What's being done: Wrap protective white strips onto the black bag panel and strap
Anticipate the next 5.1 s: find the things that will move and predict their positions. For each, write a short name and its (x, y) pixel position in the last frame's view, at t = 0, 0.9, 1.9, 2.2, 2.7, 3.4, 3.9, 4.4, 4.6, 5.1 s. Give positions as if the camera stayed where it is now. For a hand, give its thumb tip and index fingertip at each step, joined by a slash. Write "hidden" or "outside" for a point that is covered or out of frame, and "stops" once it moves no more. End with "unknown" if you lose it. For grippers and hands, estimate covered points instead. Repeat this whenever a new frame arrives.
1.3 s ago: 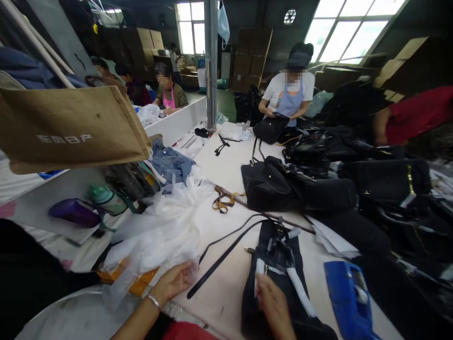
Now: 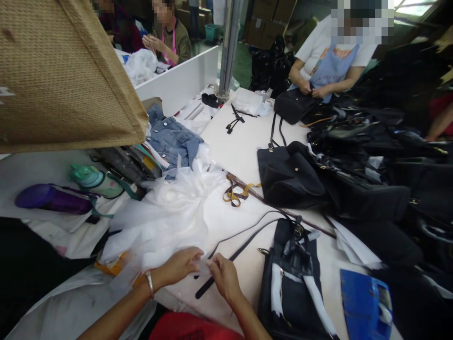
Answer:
translucent white protective strip: (202, 265) (191, 253) (219, 256) (228, 257) (233, 237) (216, 234) stops
translucent white protective strip: hidden hidden hidden hidden hidden (189, 260) (191, 258) (192, 280) (204, 273) (219, 270)
black bag strap: (236, 233) (242, 244) (255, 254) (264, 249) (256, 234) (251, 239) stops
left hand: (198, 268)/(204, 258) (196, 249)/(194, 260) (219, 259)/(221, 269) (225, 251)/(224, 262) (225, 235)/(228, 234) (181, 260)/(183, 262) (183, 258)/(180, 262) (192, 269)/(192, 265) (198, 273)/(201, 271) (219, 266)/(216, 273)
right hand: (210, 262)/(211, 270) (226, 262)/(225, 263) (224, 271)/(218, 251) (243, 261)/(239, 261) (243, 239)/(242, 240) (211, 267)/(214, 267) (207, 267)/(207, 268) (192, 275)/(195, 277) (207, 286)/(209, 276) (223, 276)/(225, 268)

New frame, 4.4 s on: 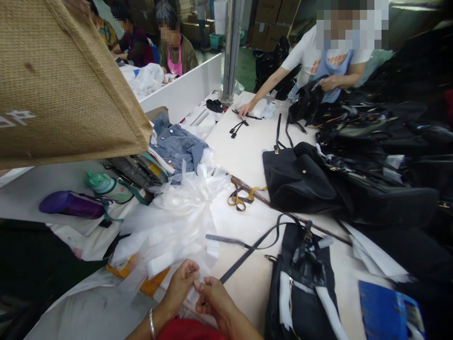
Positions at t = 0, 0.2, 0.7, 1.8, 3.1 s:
translucent white protective strip: (196, 286) (208, 279) (224, 277) (205, 267) (224, 272)
black bag strap: (243, 258) (243, 258) (243, 258) (260, 267) (267, 261)
left hand: (196, 274)/(196, 270) (202, 279)/(205, 277) (223, 273)/(221, 279) (209, 268)/(209, 270) (227, 274)/(225, 278)
right hand: (196, 281)/(200, 283) (212, 293)/(214, 283) (228, 283)/(229, 275) (230, 287)/(230, 285) (238, 280)/(229, 268)

